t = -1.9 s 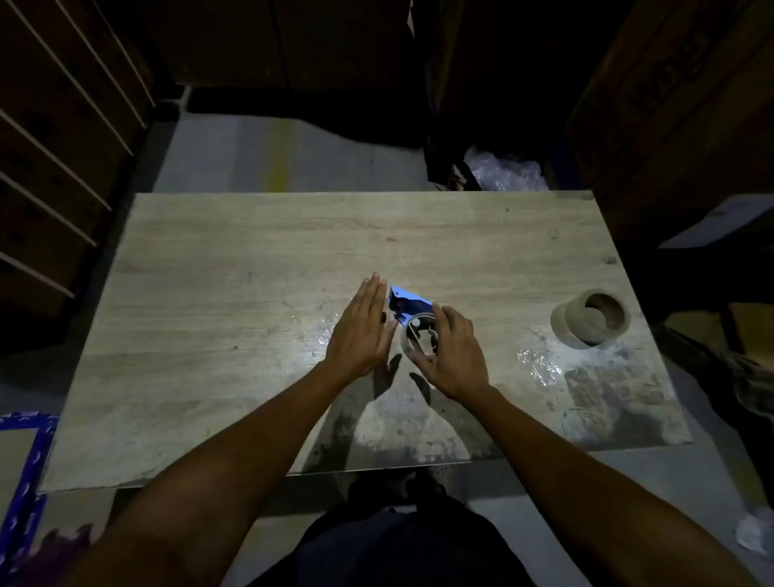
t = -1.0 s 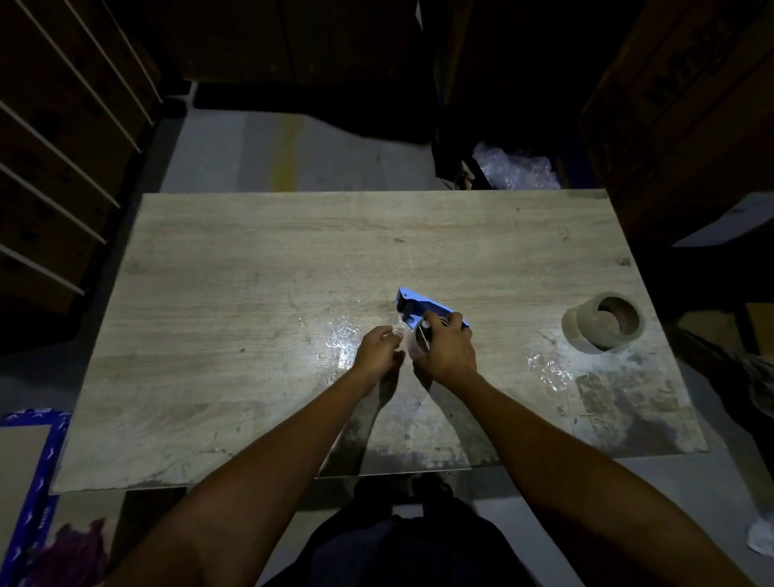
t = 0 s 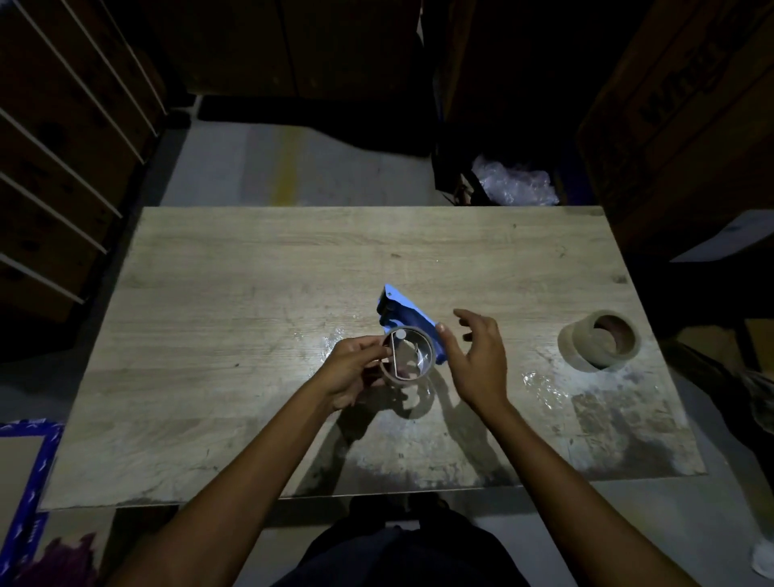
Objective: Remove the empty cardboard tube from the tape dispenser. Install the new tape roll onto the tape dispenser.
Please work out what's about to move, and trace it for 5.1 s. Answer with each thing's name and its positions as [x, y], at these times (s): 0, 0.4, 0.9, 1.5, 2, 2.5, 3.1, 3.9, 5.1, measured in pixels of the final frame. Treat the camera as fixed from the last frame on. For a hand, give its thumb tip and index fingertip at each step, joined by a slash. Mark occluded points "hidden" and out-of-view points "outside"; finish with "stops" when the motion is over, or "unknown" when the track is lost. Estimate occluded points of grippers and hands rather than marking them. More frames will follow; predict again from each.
blue tape dispenser: [408, 327] [409, 325] [403, 324] [384, 320] [375, 317] [359, 341] [386, 356] [392, 360] [392, 360]
empty cardboard tube: [406, 355] [393, 354] [384, 356] [395, 349] [391, 344] [402, 341] [420, 344] [505, 310] [547, 283]
left hand: [391, 350]/[399, 346] [379, 335]/[394, 339] [363, 303]/[400, 332] [375, 307]/[383, 311] [370, 311]/[377, 312] [361, 328]/[363, 332] [388, 342]/[379, 355] [477, 299]/[483, 297] [532, 282]/[533, 276]
right hand: [444, 325]/[453, 313] [424, 324]/[409, 320] [423, 321]/[402, 337] [404, 324]/[418, 306] [363, 357]/[404, 315] [377, 351]/[420, 317] [403, 338]/[432, 329] [481, 316]/[522, 292] [539, 299]/[574, 270]

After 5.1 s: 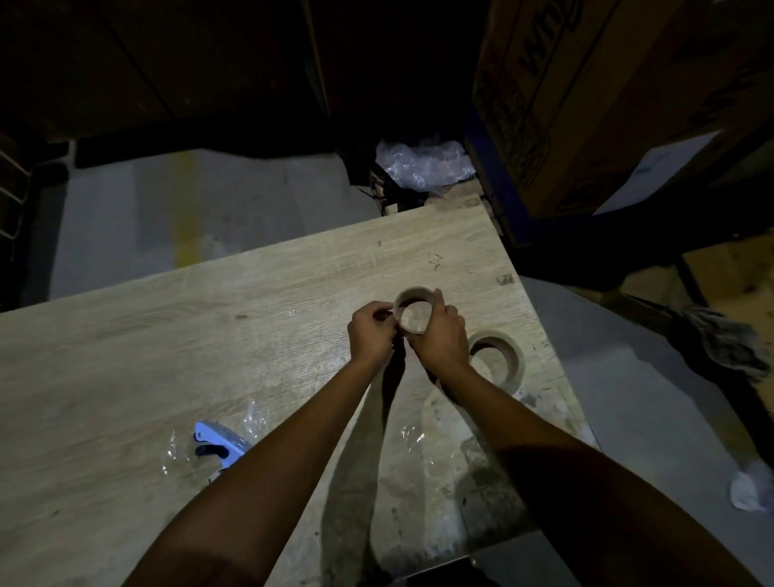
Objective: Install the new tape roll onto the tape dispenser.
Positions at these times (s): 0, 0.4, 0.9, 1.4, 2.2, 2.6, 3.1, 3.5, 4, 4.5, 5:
clear tape roll: [495, 361] [485, 362] [473, 363] [358, 384] [70, 476] [42, 482] [74, 466] [66, 469] [99, 461] [164, 442] [258, 481]
left hand: [394, 317]/[395, 309] [404, 340]/[406, 338] [441, 377]/[440, 358] [317, 398]/[317, 373] outside outside [37, 463]/[19, 472] outside/[20, 410] outside/[10, 460] [88, 471]/[103, 444] [194, 498]/[194, 486]
right hand: [408, 333]/[443, 288] [441, 352]/[487, 303] [446, 370]/[487, 336] [313, 412]/[375, 348] outside/[65, 392] outside outside outside/[34, 405] [120, 447]/[49, 439] [149, 417]/[124, 438] [238, 468]/[233, 477]

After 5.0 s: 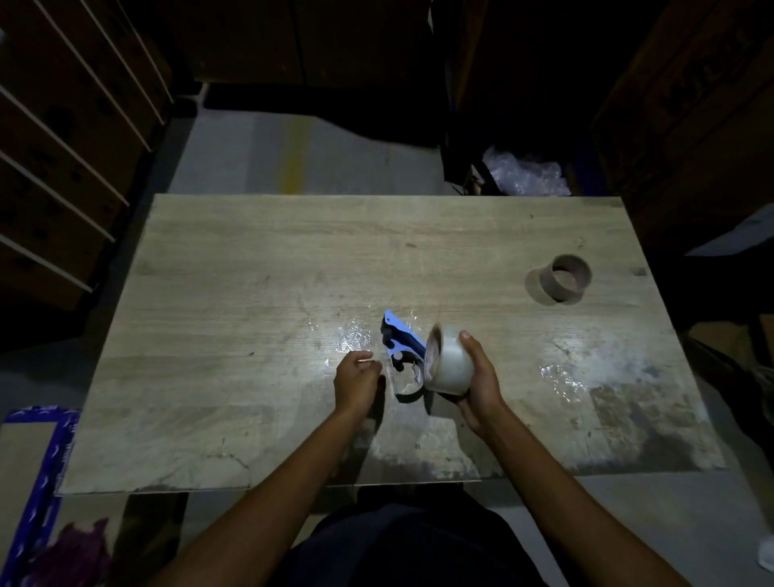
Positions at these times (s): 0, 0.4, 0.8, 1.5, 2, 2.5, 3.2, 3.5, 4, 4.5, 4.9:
blue tape dispenser: [403, 349] [401, 345] [403, 343] [437, 304] [473, 288] [496, 267] [451, 249] [419, 250] [407, 275] [389, 277] [376, 255]
clear tape roll: [449, 359] [436, 363] [443, 359] [522, 329] [568, 323] [558, 293] [533, 277] [503, 280] [480, 276] [449, 268] [418, 291]
left hand: [378, 366]/[376, 358] [394, 349]/[393, 368] [410, 363]/[409, 361] [424, 328]/[434, 294] [473, 307]/[463, 287] [487, 274]/[472, 264] [447, 267]/[442, 245] [444, 268]/[438, 245] [420, 282]/[423, 276] [410, 278]/[422, 284] [379, 270]/[391, 263]
right hand: [455, 337]/[443, 346] [434, 344]/[436, 344] [441, 331]/[439, 343] [545, 297]/[508, 302] [586, 302]/[534, 293] [597, 260]/[518, 267] [540, 270]/[518, 221] [504, 285]/[492, 214] [474, 242]/[454, 265] [427, 238]/[430, 254] [388, 310]/[436, 220]

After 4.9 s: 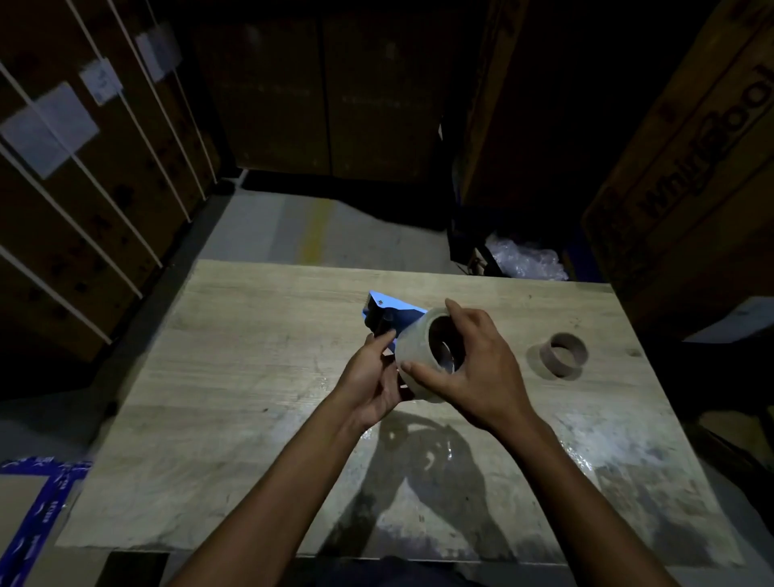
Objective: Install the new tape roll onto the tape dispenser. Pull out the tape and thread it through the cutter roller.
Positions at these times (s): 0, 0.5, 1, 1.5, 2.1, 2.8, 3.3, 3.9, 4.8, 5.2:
blue tape dispenser: [393, 321] [381, 316] [393, 306] [401, 276] [414, 275] [410, 290] [409, 304] [405, 309] [406, 328] [406, 331]
clear tape roll: [431, 352] [421, 352] [430, 344] [414, 330] [425, 331] [410, 347] [415, 350] [405, 359] [400, 387] [403, 387]
left hand: [395, 334]/[405, 329] [393, 341]/[395, 328] [392, 326]/[383, 296] [391, 327]/[389, 290] [398, 312]/[398, 306] [388, 304]/[415, 306] [422, 354]/[410, 311] [416, 345]/[407, 316] [415, 348]/[414, 360] [415, 352]/[413, 345]
right hand: [406, 366]/[446, 294] [407, 348]/[440, 305] [429, 328]/[422, 316] [403, 320]/[433, 277] [423, 314]/[428, 297] [410, 323]/[415, 307] [415, 316]/[411, 312] [406, 324]/[409, 324] [410, 335]/[410, 340] [408, 336]/[406, 345]

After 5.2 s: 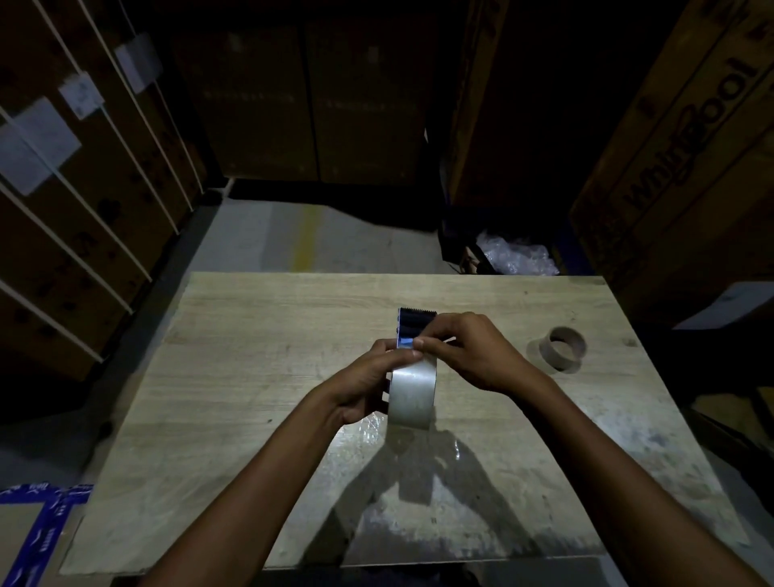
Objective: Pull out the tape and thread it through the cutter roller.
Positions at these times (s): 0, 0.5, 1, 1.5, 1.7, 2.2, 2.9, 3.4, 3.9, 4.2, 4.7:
blue tape dispenser: [411, 334] [409, 335] [406, 332] [405, 327] [406, 325] [416, 326] [428, 324] [435, 322] [442, 326] [449, 316] [497, 329]
clear tape roll: [412, 390] [414, 392] [411, 394] [425, 381] [420, 379] [418, 381] [421, 381] [422, 385] [436, 387] [445, 377] [500, 390]
left hand: [422, 354]/[418, 347] [421, 361]/[417, 346] [419, 362]/[415, 337] [421, 348]/[419, 329] [424, 354]/[418, 315] [425, 389]/[426, 316] [446, 361]/[439, 308] [454, 346]/[447, 309] [463, 350]/[451, 315] [471, 335]/[453, 303] [512, 352]/[475, 291]
right hand: [415, 338]/[413, 348] [418, 343]/[412, 346] [412, 334]/[416, 339] [415, 304]/[423, 304] [415, 301]/[419, 304] [424, 284]/[427, 291] [439, 267]/[435, 280] [444, 264]/[446, 280] [447, 264]/[446, 281] [453, 256]/[454, 273] [490, 290]/[488, 305]

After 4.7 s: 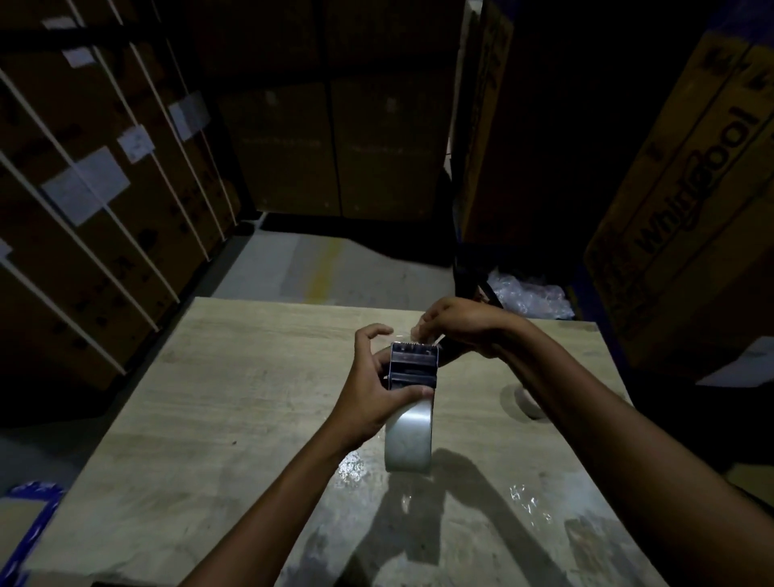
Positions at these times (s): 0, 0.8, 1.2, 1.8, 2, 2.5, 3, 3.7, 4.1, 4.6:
blue tape dispenser: [414, 370] [425, 353] [394, 337] [372, 354] [365, 365] [363, 378] [374, 403] [401, 421] [408, 414] [405, 429]
clear tape roll: [409, 432] [438, 416] [413, 398] [404, 403] [398, 413] [399, 422] [416, 433] [449, 446] [457, 433] [434, 446]
left hand: [426, 394]/[396, 332] [442, 374]/[422, 337] [413, 358]/[391, 320] [343, 329]/[364, 337] [332, 337]/[339, 341] [335, 354]/[341, 355] [345, 389]/[334, 385] [373, 408]/[372, 401] [372, 397]/[386, 401] [385, 420]/[378, 422]
right hand: [415, 332]/[418, 346] [437, 339]/[419, 363] [436, 356]/[395, 365] [411, 354]/[384, 363] [401, 367]/[376, 375] [395, 374]/[379, 385] [410, 380]/[397, 398] [426, 392]/[416, 411] [438, 385]/[435, 403] [417, 401]/[421, 416]

